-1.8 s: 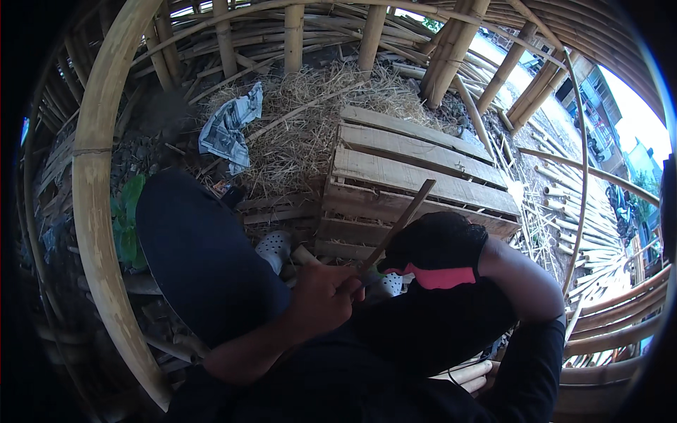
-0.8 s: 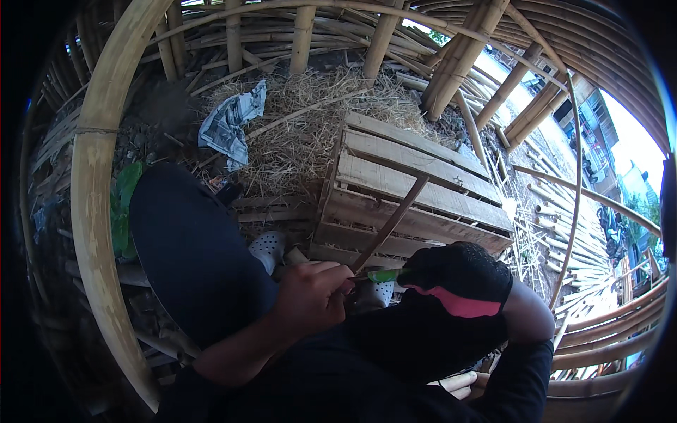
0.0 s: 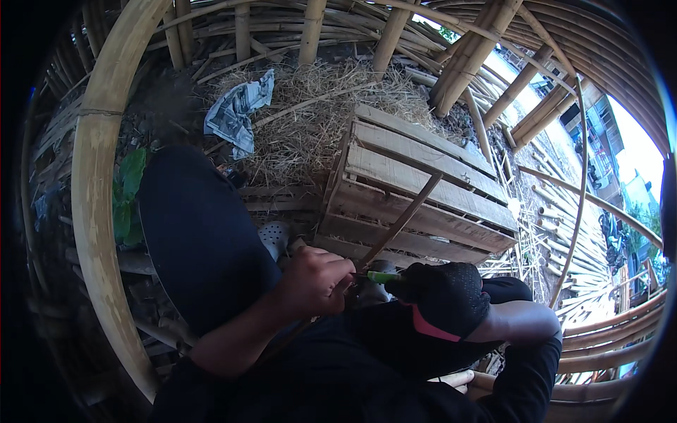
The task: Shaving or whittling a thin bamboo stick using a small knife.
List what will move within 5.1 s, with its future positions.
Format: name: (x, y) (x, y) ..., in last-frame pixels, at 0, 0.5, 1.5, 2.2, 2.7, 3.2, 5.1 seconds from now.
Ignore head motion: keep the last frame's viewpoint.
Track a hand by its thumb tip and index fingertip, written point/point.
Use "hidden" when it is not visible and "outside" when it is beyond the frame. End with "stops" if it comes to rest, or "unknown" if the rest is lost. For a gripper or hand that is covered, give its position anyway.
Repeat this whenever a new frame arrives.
thin flat bamboo stick: (373, 254) (375, 254) (374, 253) (373, 253) (383, 245) (372, 238) (342, 233)
small knife with green handle: (376, 276) (376, 277) (371, 279) (369, 281) (406, 250) (376, 240) (460, 139)
left hand: (358, 273)/(345, 276) (356, 274)/(347, 275) (339, 276)/(340, 275) (343, 277)/(340, 277) (347, 258)/(353, 249) (347, 257)/(341, 285) (324, 237)/(325, 271)
right hand: (397, 292)/(409, 284) (394, 295)/(406, 285) (385, 298)/(409, 282) (382, 301)/(401, 284) (422, 264)/(418, 245) (396, 257)/(400, 235) (475, 141)/(472, 141)

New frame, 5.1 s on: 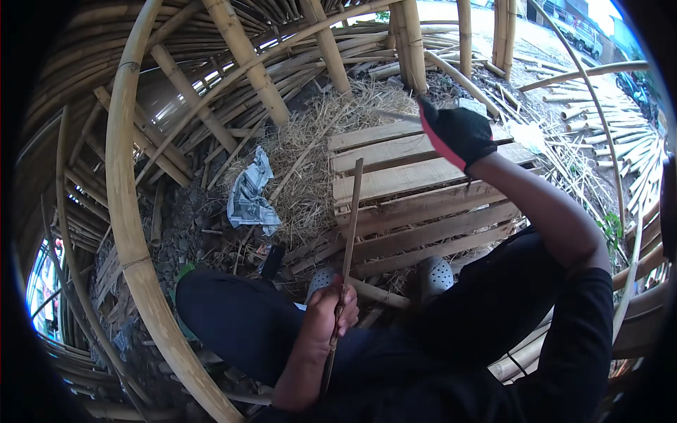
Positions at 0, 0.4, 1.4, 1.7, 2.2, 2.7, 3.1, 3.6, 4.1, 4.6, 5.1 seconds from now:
thin flat bamboo stick: (347, 262) (346, 263) (376, 268) (352, 264) (365, 265) (359, 254) (356, 252) (359, 271) (362, 248) (358, 249) (350, 263)
small knife with green handle: (413, 118) (387, 161) (372, 193) (367, 202) (411, 126) (362, 263) (363, 259) (385, 169) (360, 257) (355, 262) (345, 239)
left hand: (334, 272)/(347, 299) (334, 274)/(348, 300) (362, 286)/(373, 314) (343, 284)/(344, 309) (353, 295)/(346, 318) (341, 278)/(359, 303) (340, 277)/(357, 302) (345, 282)/(361, 306) (347, 281)/(362, 302) (342, 281)/(356, 302) (337, 275)/(356, 295)
right hand: (424, 111)/(427, 111) (401, 168)/(399, 149) (452, 81)/(466, 102) (384, 186)/(407, 189) (416, 106)/(439, 130) (365, 281)/(392, 251) (374, 271)/(384, 243) (391, 188)/(418, 173) (372, 269)/(390, 244) (364, 264)/(388, 242) (360, 248)/(386, 225)

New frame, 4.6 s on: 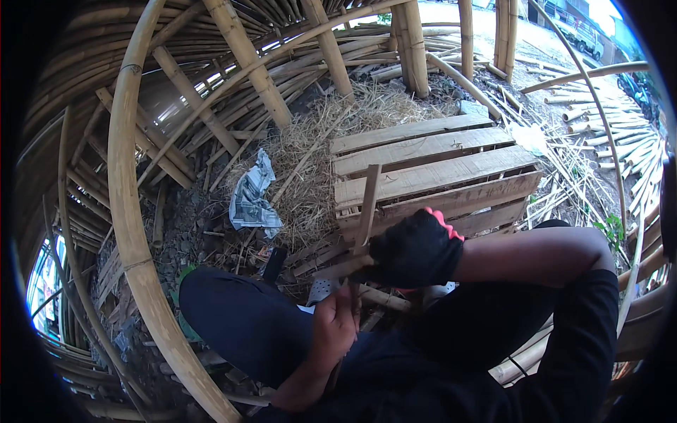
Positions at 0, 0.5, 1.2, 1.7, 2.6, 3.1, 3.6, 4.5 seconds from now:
thin flat bamboo stick: (361, 252) (352, 266) (354, 269) (355, 270) (355, 262) (362, 268) (365, 266) (372, 251)
small knife with green handle: (358, 264) (347, 242) (347, 245) (346, 245) (348, 235) hidden hidden (394, 154)
left hand: (344, 284)/(359, 304) (340, 277)/(358, 298) (340, 280)/(357, 302) (340, 281)/(359, 304) (341, 271)/(359, 293) (346, 277)/(363, 299) (352, 278)/(368, 299) (353, 273)/(360, 307)
right hand: (367, 267)/(391, 245) (363, 250)/(389, 228) (363, 261)/(383, 238) (366, 257)/(382, 232) (363, 211)/(394, 214) (450, 68)/(457, 85) (382, 186)/(375, 179) (398, 150)/(422, 188)

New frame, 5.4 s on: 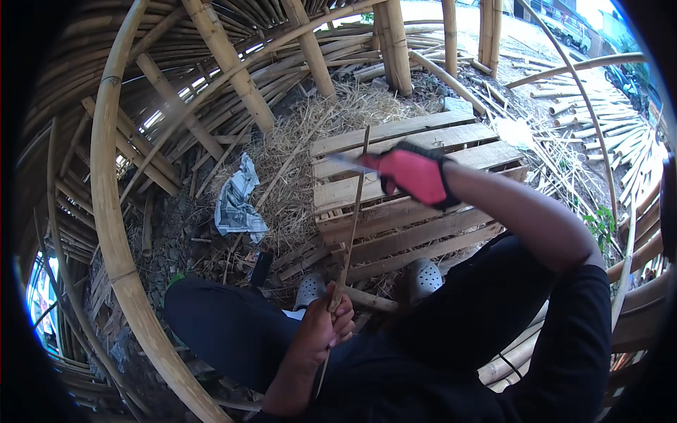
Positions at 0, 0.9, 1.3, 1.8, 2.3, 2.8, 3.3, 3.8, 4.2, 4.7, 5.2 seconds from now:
small knife with green handle: (360, 166) (348, 199) (343, 201) (352, 202) (344, 220) (336, 222) (344, 227) (339, 240) (347, 242) stops
right hand: (361, 157)/(381, 182) (345, 183)/(373, 222) (348, 185)/(356, 219) (376, 207)/(384, 213) (371, 231)/(367, 227) (378, 226)/(353, 212) (354, 221)/(358, 219) (382, 246)/(341, 207) (344, 239)/(353, 239) (361, 238)/(344, 206) (349, 227)/(356, 249)

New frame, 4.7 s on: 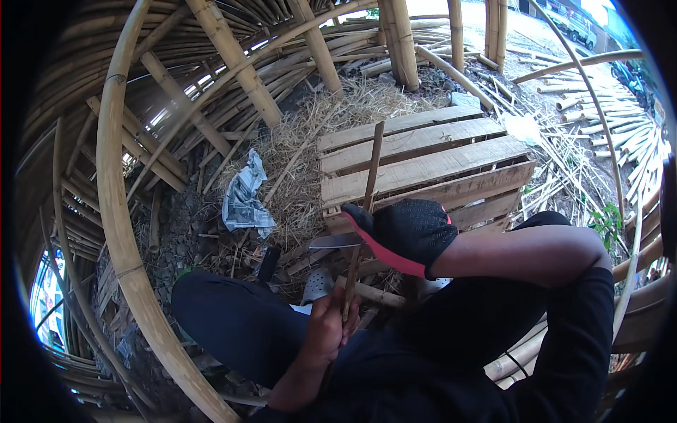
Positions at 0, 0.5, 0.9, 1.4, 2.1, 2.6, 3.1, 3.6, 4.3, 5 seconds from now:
small knife with green handle: (350, 241) (352, 238) (365, 223) (409, 233) (409, 215) (394, 228) (405, 201) (417, 210) (394, 174) (411, 193)
right hand: (367, 232)/(350, 201) (356, 222)/(362, 244) (375, 213)/(360, 189) (420, 227)/(445, 188) (408, 204)/(437, 188) (402, 215)/(437, 183) (421, 191)/(426, 182) (427, 202)/(429, 196) (412, 168)/(398, 162) (432, 206)/(422, 201)

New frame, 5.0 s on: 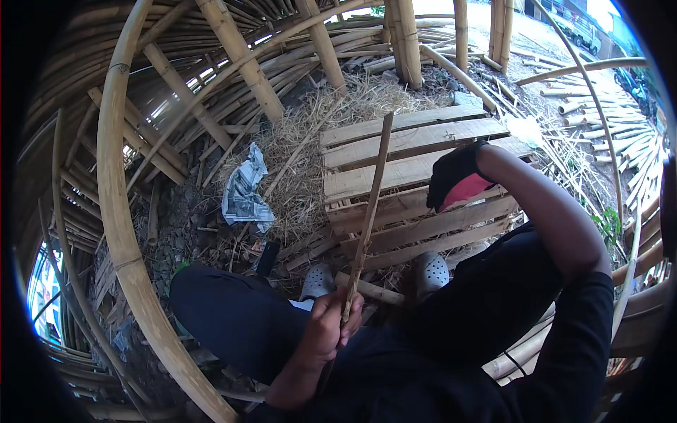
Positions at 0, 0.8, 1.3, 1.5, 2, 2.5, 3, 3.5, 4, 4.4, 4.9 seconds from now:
thin flat bamboo stick: (362, 251) (364, 250) (362, 250) (361, 250) (354, 248) (353, 248) (349, 248) (341, 247) (352, 249) (345, 248) (354, 244)
small knife with green handle: (413, 190) (433, 213) (394, 140) (400, 153) (392, 150) (370, 151) (343, 228) (374, 182) (350, 220) (337, 229) (343, 256)
right hand: (434, 203)/(424, 198) (442, 202)/(454, 204) (405, 140)/(418, 151) (409, 153)/(412, 150) (410, 155)/(407, 147) (389, 164)/(393, 168) (370, 226)/(372, 213) (387, 177)/(402, 174) (365, 215)/(389, 203) (359, 237)/(376, 213) (362, 278)/(379, 243)

